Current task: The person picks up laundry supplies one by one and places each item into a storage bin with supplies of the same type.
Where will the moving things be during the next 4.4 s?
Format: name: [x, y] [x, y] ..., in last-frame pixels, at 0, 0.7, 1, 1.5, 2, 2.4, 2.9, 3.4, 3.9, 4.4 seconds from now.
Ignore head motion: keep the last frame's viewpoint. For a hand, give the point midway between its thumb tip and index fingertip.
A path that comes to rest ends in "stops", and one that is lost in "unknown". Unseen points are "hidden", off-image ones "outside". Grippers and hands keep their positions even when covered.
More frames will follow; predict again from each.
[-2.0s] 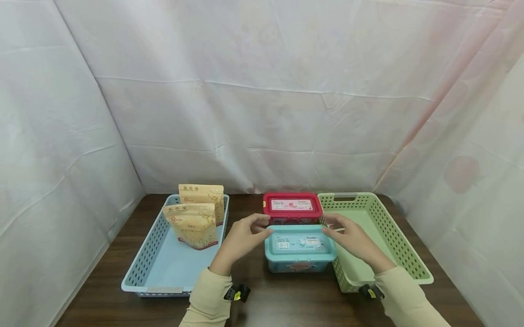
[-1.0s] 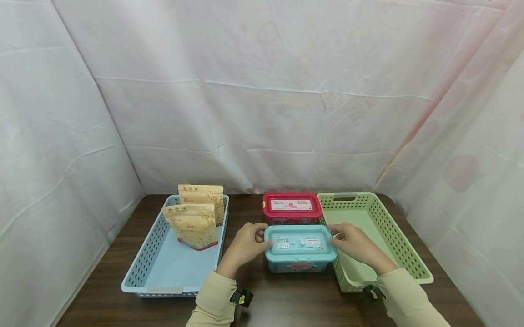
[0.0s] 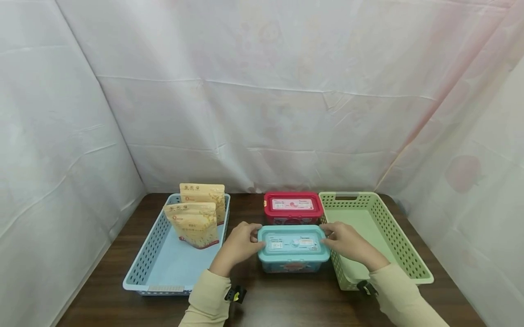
light blue laundry pod box: [294, 248] [283, 249] [281, 250] [281, 249] [281, 250] [281, 249] [280, 249] [280, 249] [281, 250] [283, 242]
left hand: [262, 238] [252, 239] [250, 239] [248, 240] [249, 239] [248, 241] [247, 244] [246, 245] [246, 244] [246, 232]
right hand: [319, 237] [309, 238] [307, 238] [308, 239] [308, 244] [311, 244] [310, 244] [311, 243] [311, 243] [316, 234]

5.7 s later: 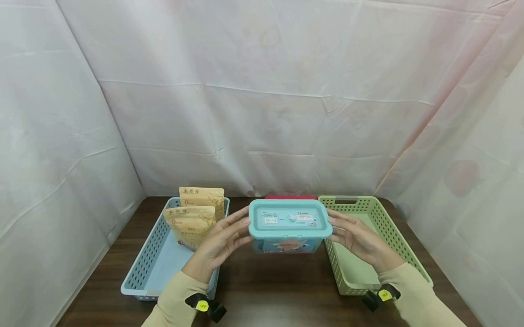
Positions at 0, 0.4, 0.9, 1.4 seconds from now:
light blue laundry pod box: [290, 224] [297, 223] [315, 218] [334, 216]
left hand: [247, 214] [256, 213] [276, 208] [296, 206]
right hand: [328, 216] [333, 214] [347, 210] [367, 207]

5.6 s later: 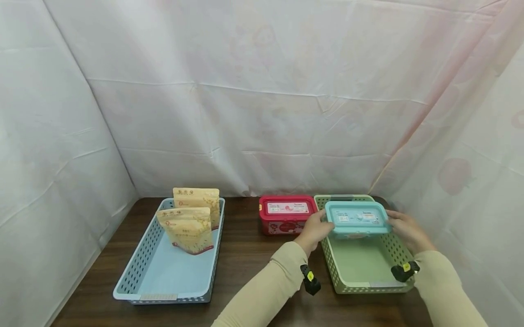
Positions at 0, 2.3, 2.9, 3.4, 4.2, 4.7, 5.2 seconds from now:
left hand: [332, 218] [331, 214] [318, 205] [290, 197] [263, 194] [261, 198] [261, 203]
right hand: [389, 216] [385, 205] [368, 201] [342, 201] [317, 200] [313, 200] [311, 204]

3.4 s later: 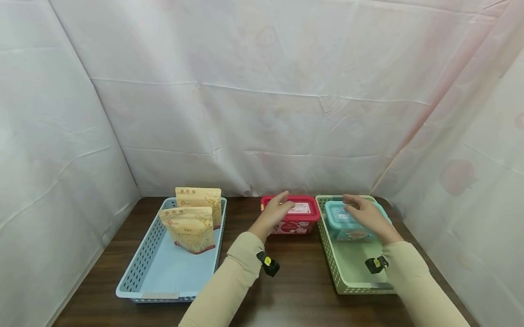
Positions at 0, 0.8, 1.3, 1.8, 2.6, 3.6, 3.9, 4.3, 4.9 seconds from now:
red laundry pod box: [292, 214] [292, 214] [290, 214] [290, 214] [290, 214] [277, 213] stops
left hand: [291, 197] [265, 194] [262, 198] [263, 203] [264, 206] [248, 203] stops
right hand: [343, 201] [319, 200] [314, 200] [313, 204] [313, 205] [299, 206] [296, 205] stops

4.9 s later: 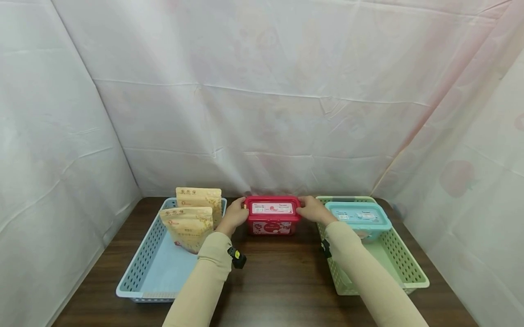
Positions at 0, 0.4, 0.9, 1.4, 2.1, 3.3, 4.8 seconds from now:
red laundry pod box: [273, 214] [272, 216] [273, 224] [273, 238] [275, 250] stops
left hand: [245, 204] [245, 206] [245, 217] [244, 235] [244, 245] stops
right hand: [295, 206] [295, 206] [297, 214] [300, 230] [304, 244] stops

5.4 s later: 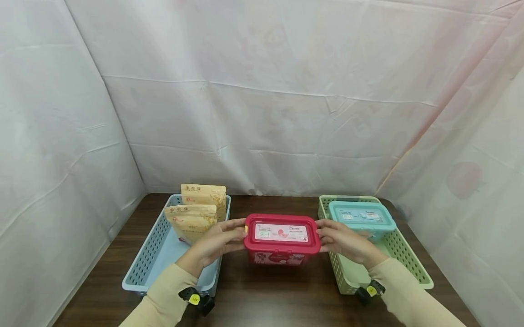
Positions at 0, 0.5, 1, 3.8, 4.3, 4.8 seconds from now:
red laundry pod box: [282, 239] [286, 227] [296, 223] [384, 242] [383, 250] [381, 252]
left hand: [246, 227] [247, 215] [257, 211] [348, 235] [347, 244] [351, 250]
right hand: [313, 231] [320, 219] [332, 215] unknown

